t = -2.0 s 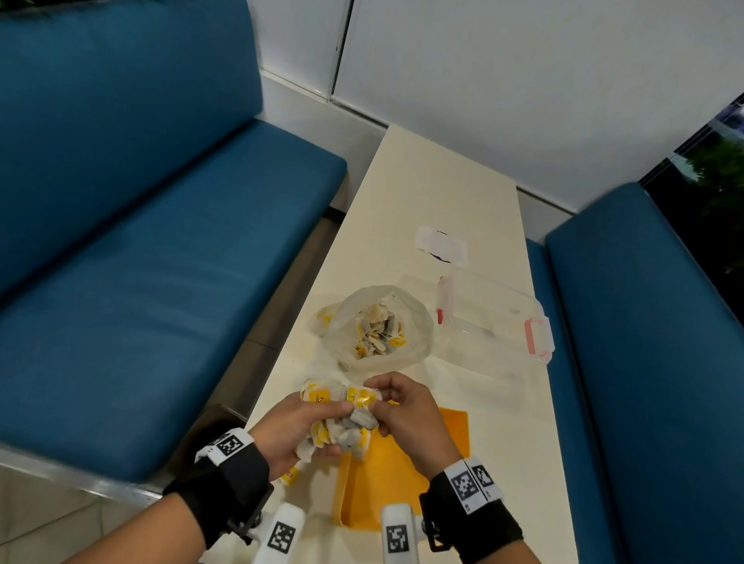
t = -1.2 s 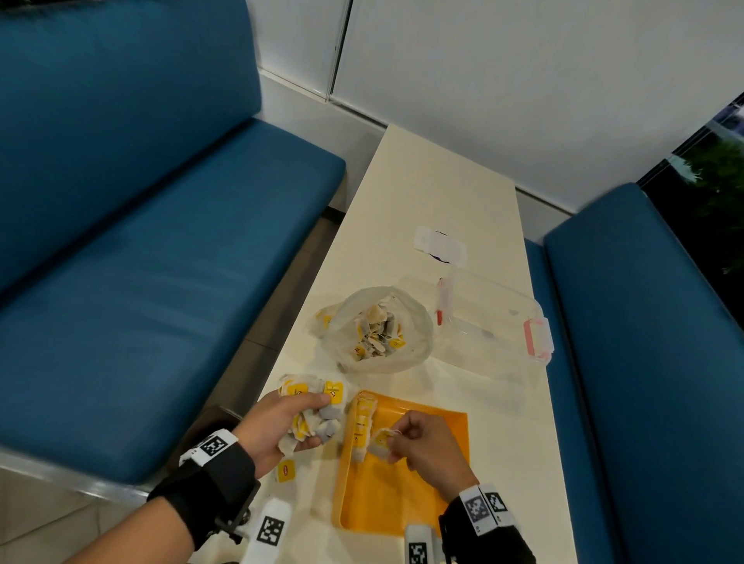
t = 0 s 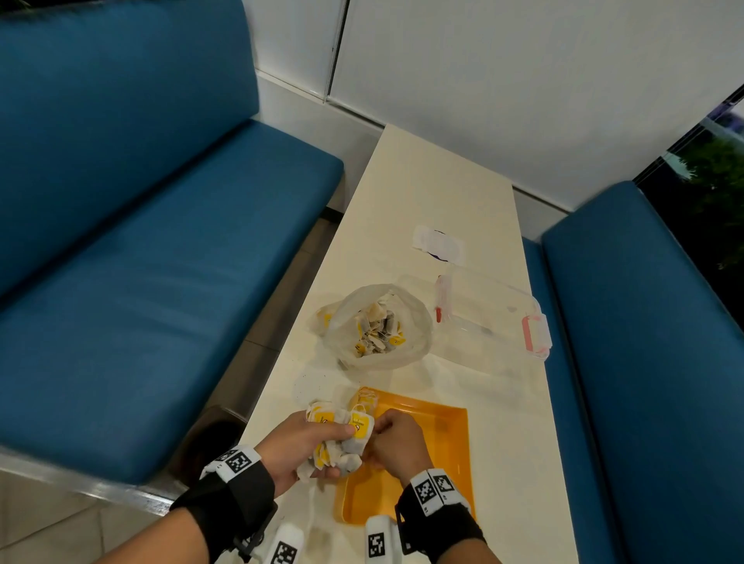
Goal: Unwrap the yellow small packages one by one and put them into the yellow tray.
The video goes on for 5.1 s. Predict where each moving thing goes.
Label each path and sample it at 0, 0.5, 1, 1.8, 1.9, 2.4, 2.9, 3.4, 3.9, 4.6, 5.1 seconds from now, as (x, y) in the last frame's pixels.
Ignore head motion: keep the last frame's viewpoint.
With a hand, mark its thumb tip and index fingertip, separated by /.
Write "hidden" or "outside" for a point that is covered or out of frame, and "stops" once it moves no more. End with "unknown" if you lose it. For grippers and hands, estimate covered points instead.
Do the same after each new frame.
bunch of yellow-tagged tea bags: (336, 437) (342, 428) (320, 423) (335, 438) (335, 436) (326, 411) (325, 409) (311, 408) (319, 409) (342, 421) (334, 412)
yellow-tagged tea bag: hidden (371, 420) (374, 458) hidden hidden hidden hidden (360, 459) hidden hidden hidden
yellow-tagged tea bag: hidden hidden hidden hidden hidden hidden (346, 423) (380, 423) (377, 455) (367, 463) (358, 469)
left hand: (355, 429)/(355, 427) (365, 417)/(366, 419) (343, 407)/(346, 410) (362, 426)/(360, 431) (360, 424)/(359, 430) (352, 396)/(358, 408) (348, 389)/(352, 404) (330, 382)/(335, 391) (339, 386)/(343, 392) (362, 404)/(365, 413) (351, 387)/(359, 399)
right hand: (365, 440)/(372, 435) (377, 418)/(383, 420) (381, 449)/(386, 448) (365, 447)/(367, 444) (360, 445)/(367, 443) (337, 436)/(344, 432) (343, 428)/(342, 419) (382, 423)/(384, 423) (385, 448)/(385, 449) (364, 462)/(356, 452) (366, 429)/(364, 416)

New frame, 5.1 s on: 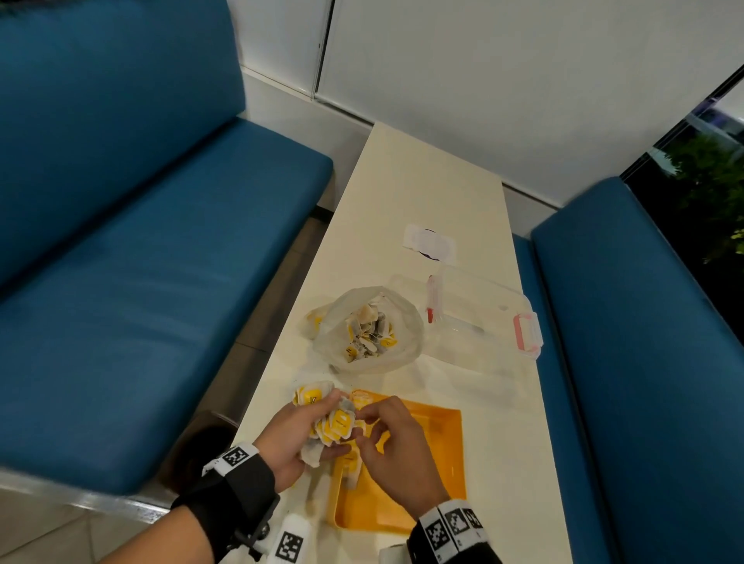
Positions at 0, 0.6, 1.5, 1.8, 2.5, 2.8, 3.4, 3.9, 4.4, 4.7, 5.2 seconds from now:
bunch of yellow-tagged tea bags: (325, 419) (323, 419) (308, 419) (310, 424) (324, 436) (324, 435) (321, 434) (317, 425) (311, 422) stops
yellow-tagged tea bag: (346, 406) (352, 403) (382, 440) (368, 474) (353, 468) (351, 477) (348, 497) stops
yellow-tagged tea bag: hidden hidden hidden hidden hidden hidden hidden (337, 423) (368, 411) (372, 427) (372, 458)
left hand: (342, 392)/(351, 404) (345, 387)/(356, 394) (330, 392)/(339, 397) (335, 396)/(342, 400) (347, 413)/(353, 415) (347, 414)/(352, 418) (339, 407)/(349, 415) (336, 396)/(350, 407) (331, 391)/(343, 401) (323, 388)/(336, 397) (330, 389)/(340, 398)
right hand: (358, 435)/(356, 422) (367, 414)/(358, 407) (386, 445)/(378, 438) (377, 472)/(374, 469) (359, 480)/(355, 465) (354, 494)/(348, 491) (361, 464)/(351, 453) (350, 431)/(339, 421) (367, 413)/(369, 401) (384, 425)/(379, 422) (386, 463)/(383, 458)

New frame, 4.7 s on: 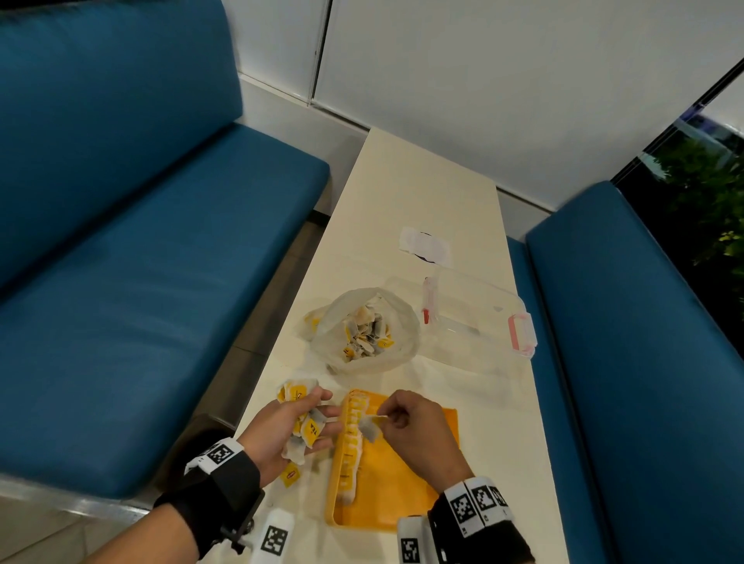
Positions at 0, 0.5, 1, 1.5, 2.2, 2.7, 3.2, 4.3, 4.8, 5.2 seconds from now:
bunch of yellow-tagged tea bags: (302, 417) (307, 418) (325, 424) (329, 435) (328, 434) (323, 427) (321, 422) (316, 424) stops
yellow-tagged tea bag: (370, 426) (370, 456) (352, 489) (350, 496) (348, 494) (345, 493) (345, 493) hidden hidden hidden
yellow-tagged tea bag: hidden hidden hidden hidden hidden hidden (342, 427) (345, 500) stops
left hand: (321, 387)/(334, 397) (328, 388)/(338, 397) (347, 397)/(356, 406) (352, 410)/(360, 418) (348, 409)/(357, 420) (343, 396)/(355, 410) (347, 395)/(358, 412) (342, 399)/(352, 415) stops
right hand: (381, 424)/(376, 420) (384, 461)/(381, 456) (356, 492)/(345, 482) (351, 490)/(359, 472) (351, 488)/(336, 473) (354, 442)/(343, 428) (348, 446)/(341, 446) (345, 488)/(343, 483) (349, 492)/(356, 470) (345, 504)/(347, 504)

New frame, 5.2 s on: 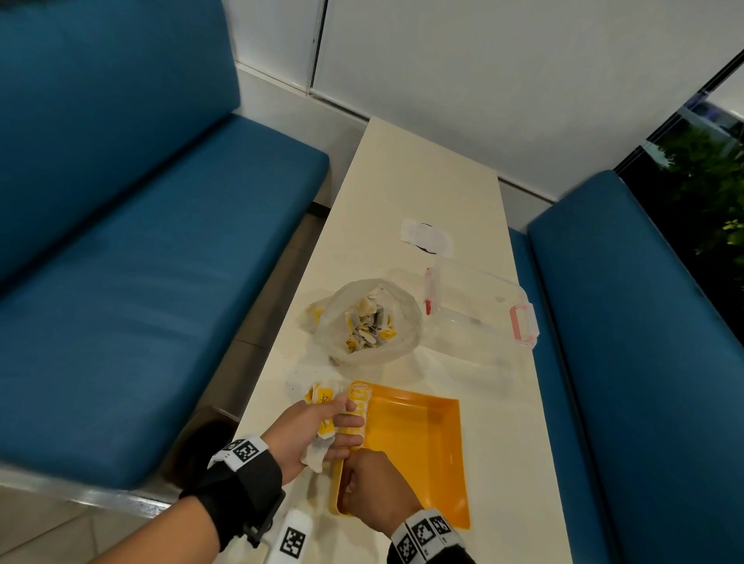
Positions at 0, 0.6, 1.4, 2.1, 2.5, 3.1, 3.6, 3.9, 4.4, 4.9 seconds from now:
bunch of yellow-tagged tea bags: (321, 420) (318, 416) (314, 386) (323, 378) (331, 378) (315, 373) (336, 397) (338, 399) (334, 421) (334, 437)
yellow-tagged tea bag: hidden hidden (339, 415) (369, 398) (369, 385) (347, 384) (369, 422) (364, 427) (366, 473) (353, 488)
left hand: (347, 394)/(356, 409) (340, 383)/(355, 400) (329, 364)/(347, 374) (358, 393)/(346, 389) (366, 389)/(355, 389) (343, 378)/(342, 375) (365, 412)/(360, 418) (365, 411)/(355, 423) (354, 430)/(360, 431) (351, 447)/(356, 441)
right hand: (349, 493)/(351, 492) (364, 433)/(365, 431) (353, 407)/(350, 408) (381, 391)/(381, 391) (367, 404)/(364, 379) (369, 427)/(368, 424) (376, 403)/(375, 401) (372, 406)/(379, 383) (370, 463)/(376, 460) (358, 501)/(355, 488)

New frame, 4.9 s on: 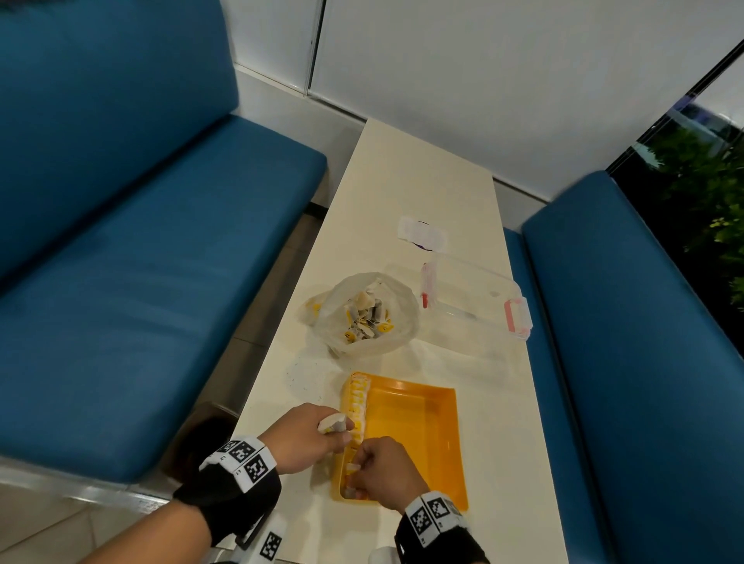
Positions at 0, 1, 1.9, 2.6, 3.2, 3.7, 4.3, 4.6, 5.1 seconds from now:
bunch of yellow-tagged tea bags: (334, 423) hidden (332, 409) (322, 417) (314, 413) (323, 416) (324, 410) (311, 403) (317, 409)
yellow-tagged tea bag: (352, 472) (340, 484) stops
yellow-tagged tea bag: hidden hidden (384, 399) (365, 399) stops
yellow-tagged tea bag: hidden hidden hidden hidden hidden (334, 410) (354, 393) (384, 414) (370, 408)
left hand: (351, 433)/(355, 427) (356, 436)/(355, 444) (356, 413)/(342, 402) (345, 424)/(333, 400) (327, 367)/(336, 406) (333, 358)/(355, 398) (355, 408)/(359, 407) (345, 407)/(341, 395) (345, 418)/(338, 395)
right hand: (357, 486)/(354, 473) (356, 427)/(337, 417) (398, 387)/(388, 389) (372, 389)/(375, 390) (376, 388)/(377, 380) (341, 405)/(341, 400) (364, 395)/(369, 395) (394, 412)/(395, 410) (376, 411)/(378, 409)

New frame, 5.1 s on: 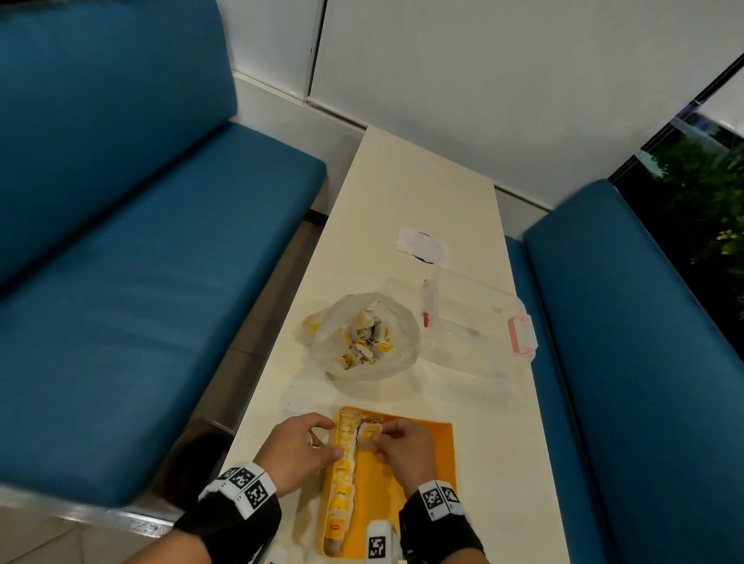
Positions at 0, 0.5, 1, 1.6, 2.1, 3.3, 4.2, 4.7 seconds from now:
yellow-tagged tea bag: hidden hidden (326, 427) (343, 433) (362, 421) (367, 440) hidden hidden
yellow-tagged tea bag: hidden hidden (304, 442) (314, 450) (307, 447) (320, 437) (324, 442) (355, 421)
left hand: (342, 448)/(335, 423) (345, 449)/(339, 423) (325, 401)/(342, 415) (345, 433)/(351, 422) (327, 422)/(335, 428) (348, 457)/(338, 435) (327, 422)/(347, 429) (350, 450)/(362, 402)
right hand: (375, 438)/(377, 436) (378, 427)/(374, 432) (351, 433)/(357, 426) (335, 445)/(333, 419) (371, 424)/(374, 421) (372, 436)/(371, 431) (336, 446)/(320, 444) (357, 420)/(359, 416)

